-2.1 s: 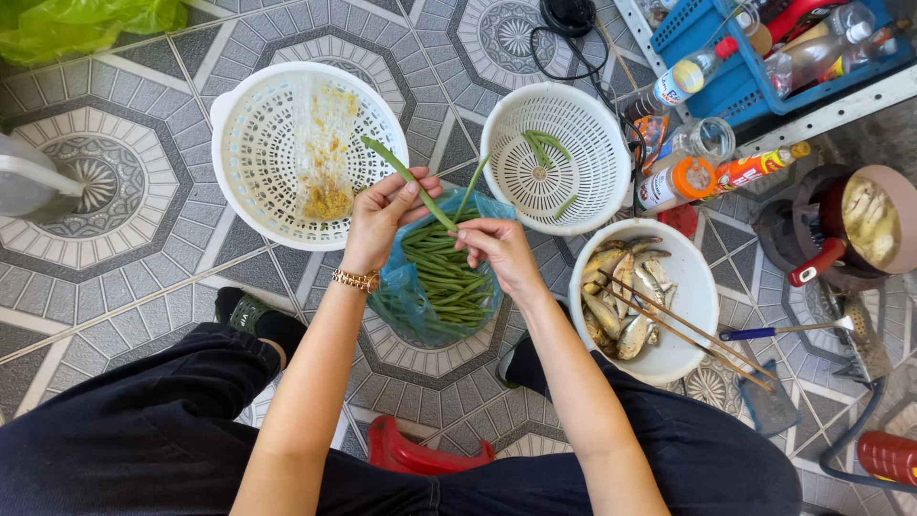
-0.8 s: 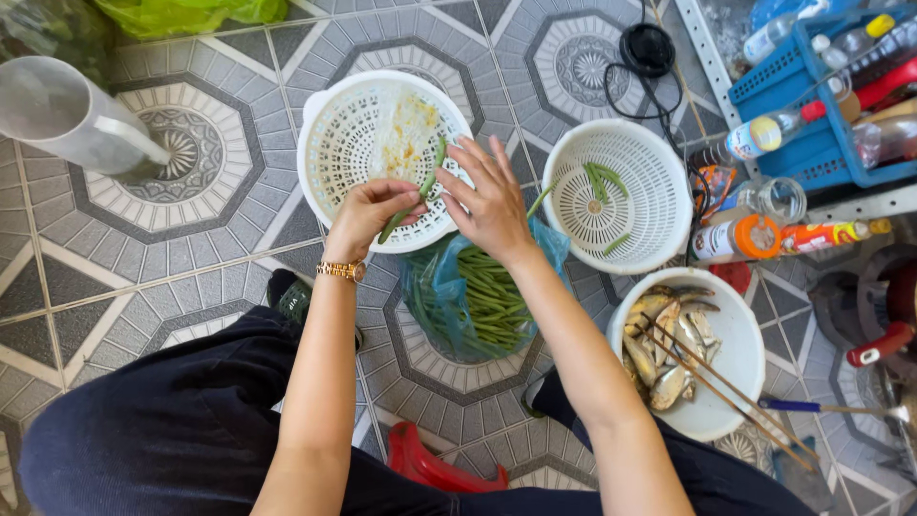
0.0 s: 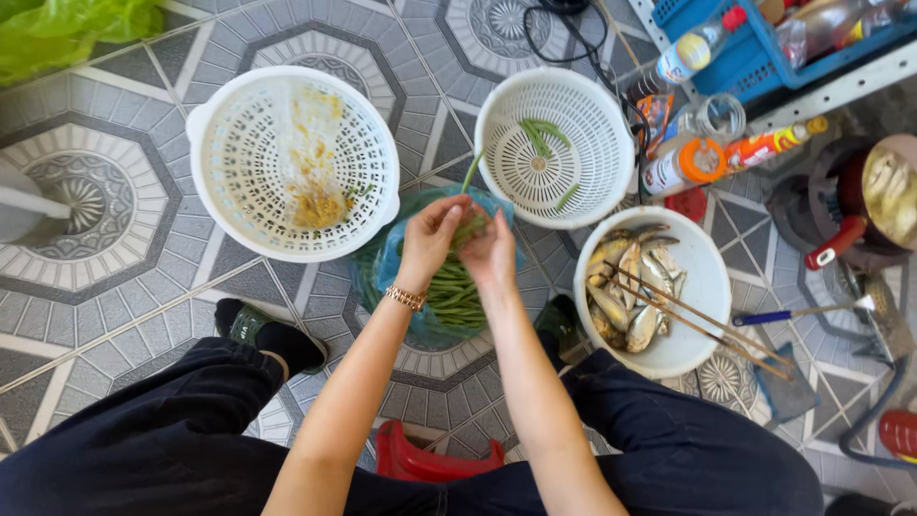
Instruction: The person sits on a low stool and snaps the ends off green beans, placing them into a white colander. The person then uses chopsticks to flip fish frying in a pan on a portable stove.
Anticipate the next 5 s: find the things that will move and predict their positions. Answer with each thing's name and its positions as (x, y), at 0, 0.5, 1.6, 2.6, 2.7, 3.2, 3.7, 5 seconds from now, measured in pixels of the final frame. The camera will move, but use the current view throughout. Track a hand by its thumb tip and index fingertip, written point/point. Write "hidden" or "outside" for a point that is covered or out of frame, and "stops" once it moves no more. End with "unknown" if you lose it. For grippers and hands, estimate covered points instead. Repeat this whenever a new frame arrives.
green bean: (470, 173) (476, 186) (490, 246) (381, 195) (375, 192) (370, 189) (325, 201) (488, 240)
left hand: (455, 211)/(463, 204) (474, 209)/(466, 196) (478, 230)/(486, 218) (387, 194)/(391, 176) (381, 192)/(388, 175) (376, 193)/(385, 176) (336, 205)/(352, 187) (449, 224)/(455, 219)
right hand: (503, 214)/(478, 211) (562, 190)/(553, 186) (515, 212)/(505, 209) (453, 236)/(439, 230) (453, 234)/(438, 233) (445, 229)/(437, 227) (406, 216)/(399, 215) (527, 215)/(502, 212)

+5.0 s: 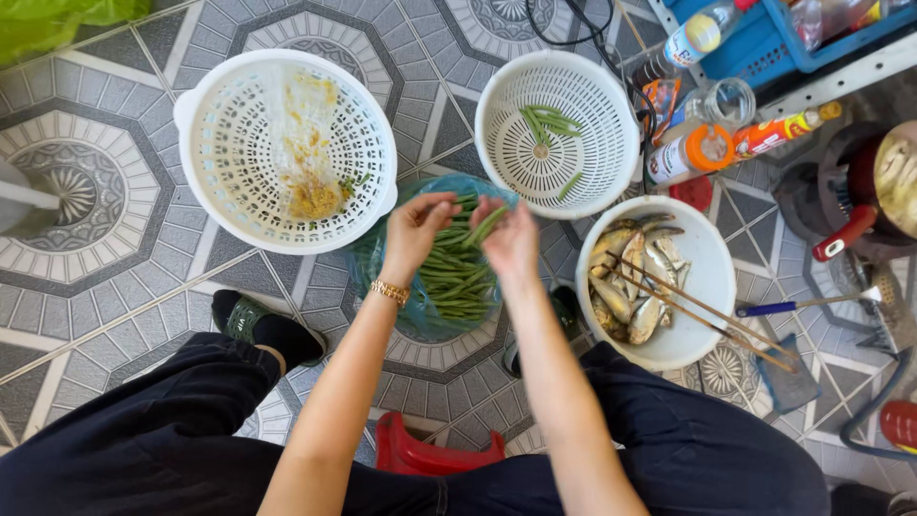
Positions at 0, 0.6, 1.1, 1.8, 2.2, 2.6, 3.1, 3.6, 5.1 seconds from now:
green bean: hidden hidden (461, 222) (407, 189) (324, 169) (368, 171) (409, 185) (452, 212) (303, 189)
left hand: (445, 209)/(451, 203) (434, 238)/(431, 232) (458, 229)/(461, 212) (385, 174)/(393, 156) (272, 159)/(274, 132) (322, 158)/(326, 138) (391, 181)/(391, 171) (431, 220)/(449, 214) (335, 182)/(332, 174)
right hand: (526, 199)/(499, 196) (483, 215)/(478, 202) (478, 219)/(472, 219) (496, 218)/(489, 218) (492, 228)/(475, 219) (440, 218)/(431, 214) (472, 218)/(465, 214) (506, 195)/(503, 191) (347, 184)/(345, 174)

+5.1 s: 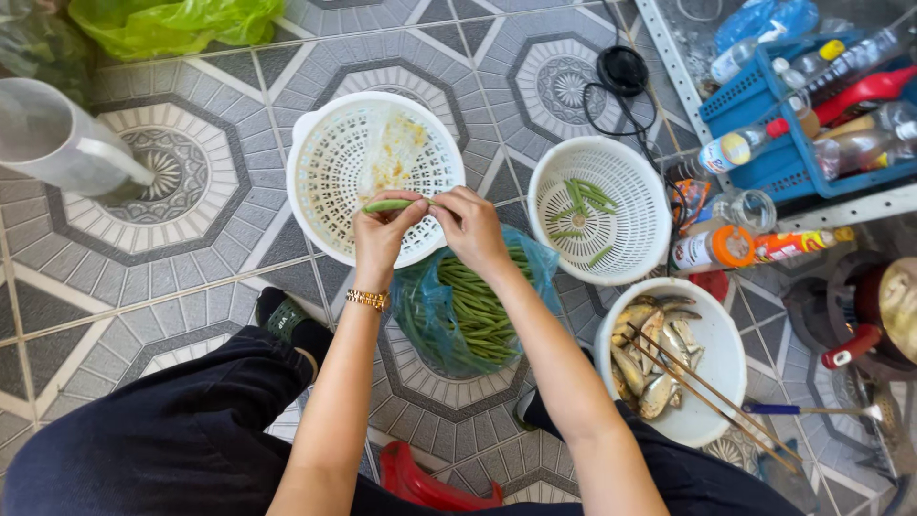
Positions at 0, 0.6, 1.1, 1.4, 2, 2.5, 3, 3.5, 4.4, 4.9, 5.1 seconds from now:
green bean: (393, 205) (476, 224) (560, 253) hidden hidden hidden hidden hidden hidden hidden hidden
green bean: hidden hidden hidden hidden (495, 271) (518, 253) (495, 218) (491, 221) (406, 196) (397, 198) (422, 203)
left hand: (421, 204)/(419, 197) (477, 224)/(479, 215) (493, 263)/(507, 252) (467, 284)/(469, 269) (502, 281)/(496, 273) (521, 264)/(530, 249) (477, 208)/(490, 195) (478, 207)/(489, 194) (397, 195)/(397, 180) (398, 196)/(399, 190) (415, 204)/(419, 202)
right hand: (432, 208)/(432, 199) (517, 230)/(505, 221) (583, 234)/(562, 225) (589, 237)/(575, 233) (504, 273)/(505, 271) (544, 262)/(538, 262) (561, 262)/(554, 260) (539, 259)/(533, 253) (428, 189)/(429, 180) (417, 206)/(414, 208) (449, 214)/(439, 215)

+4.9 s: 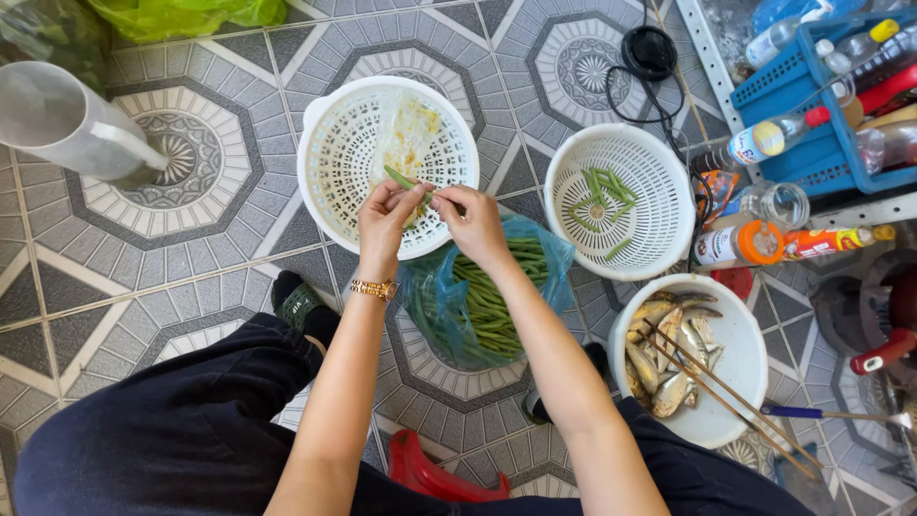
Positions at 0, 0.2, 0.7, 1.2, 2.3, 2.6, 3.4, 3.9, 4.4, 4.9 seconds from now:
green bean: (415, 191) (441, 197) (532, 263) hidden hidden hidden hidden hidden hidden hidden
green bean: hidden hidden hidden hidden (535, 234) (504, 221) (523, 239) (538, 257) (515, 252) (473, 269)
left hand: (416, 189)/(417, 183) (433, 197)/(437, 196) (508, 248)/(499, 234) (480, 270)/(479, 261) (523, 215)/(530, 211) (483, 195)/(489, 195) (509, 231)/(520, 225) (534, 265)/(544, 251) (511, 258)/(518, 251) (469, 277)/(472, 274)
right hand: (435, 200)/(432, 201) (468, 208)/(457, 209) (553, 245)/(534, 240) (578, 251)/(567, 248) (591, 258)/(583, 255) (573, 264)/(558, 262) (550, 272)/(541, 265) (602, 255)/(600, 253) (617, 227)/(614, 219) (499, 181)/(488, 172)

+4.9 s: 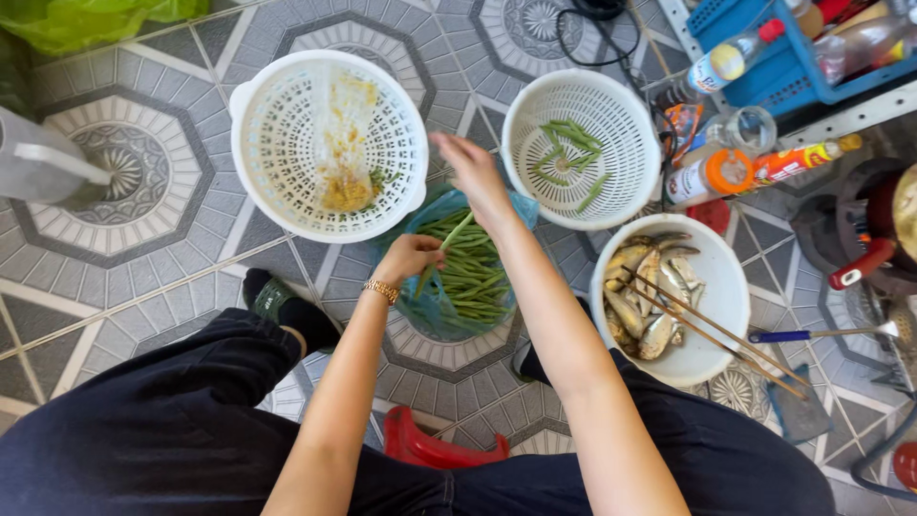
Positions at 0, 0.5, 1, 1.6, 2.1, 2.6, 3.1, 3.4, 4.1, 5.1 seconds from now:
green bean: (443, 247) (449, 237) (489, 230) hidden hidden hidden hidden hidden hidden hidden
green bean: hidden hidden hidden hidden hidden (458, 242) (459, 191) (446, 194) (438, 218) (416, 206)
left hand: (439, 255)/(443, 252) (446, 237)/(448, 233) (480, 217)/(479, 203) (450, 248)/(452, 242) (478, 243)/(485, 239) (501, 236)/(500, 231) (436, 170)/(433, 171) (411, 167)/(410, 163) (434, 208)/(454, 205) (411, 203)/(414, 196)
right hand: (450, 152)/(438, 145) (454, 237)/(454, 228) (510, 220)/(490, 221) (533, 217)/(525, 214) (502, 238)/(504, 243) (520, 235)/(516, 236) (520, 230)/(508, 230) (513, 235)/(503, 230) (448, 253)/(441, 251) (421, 208)/(420, 200)

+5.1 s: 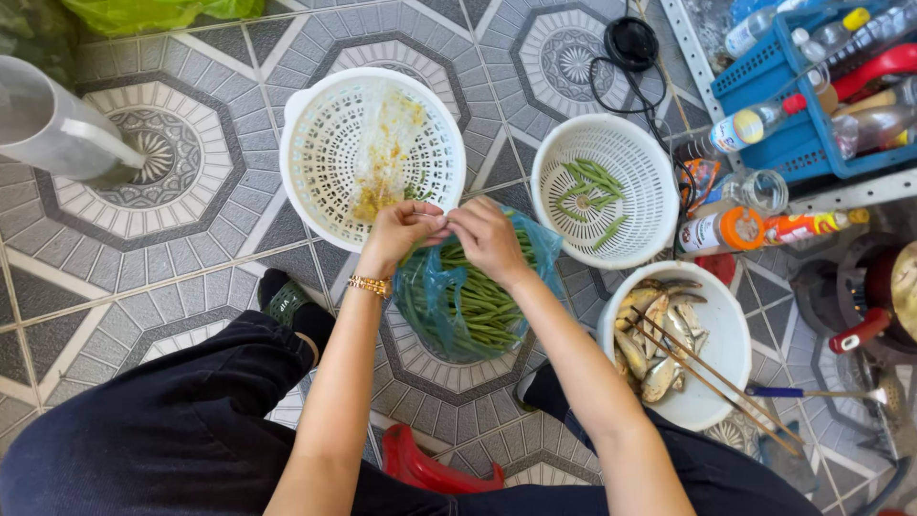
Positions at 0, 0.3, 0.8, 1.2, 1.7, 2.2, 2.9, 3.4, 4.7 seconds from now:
green bean: (443, 222) (487, 260) hidden hidden hidden hidden hidden hidden hidden
green bean: hidden hidden hidden hidden (503, 255) (507, 248) (490, 215) (473, 207) (428, 222)
left hand: (437, 218)/(440, 212) (476, 228)/(476, 218) (475, 255)/(476, 245) (486, 271)/(486, 263) (481, 248)/(486, 248) (476, 245)/(486, 243) (489, 219)/(496, 214) (473, 214)/(479, 211) (437, 209)/(445, 205)
right hand: (449, 225)/(449, 217) (521, 235)/(505, 232) (638, 204)/(622, 210) (540, 256)/(534, 249) (533, 265)/(532, 257) (544, 255)/(538, 249) (545, 265)/(534, 257) (508, 267)/(501, 260) (448, 209)/(445, 197)

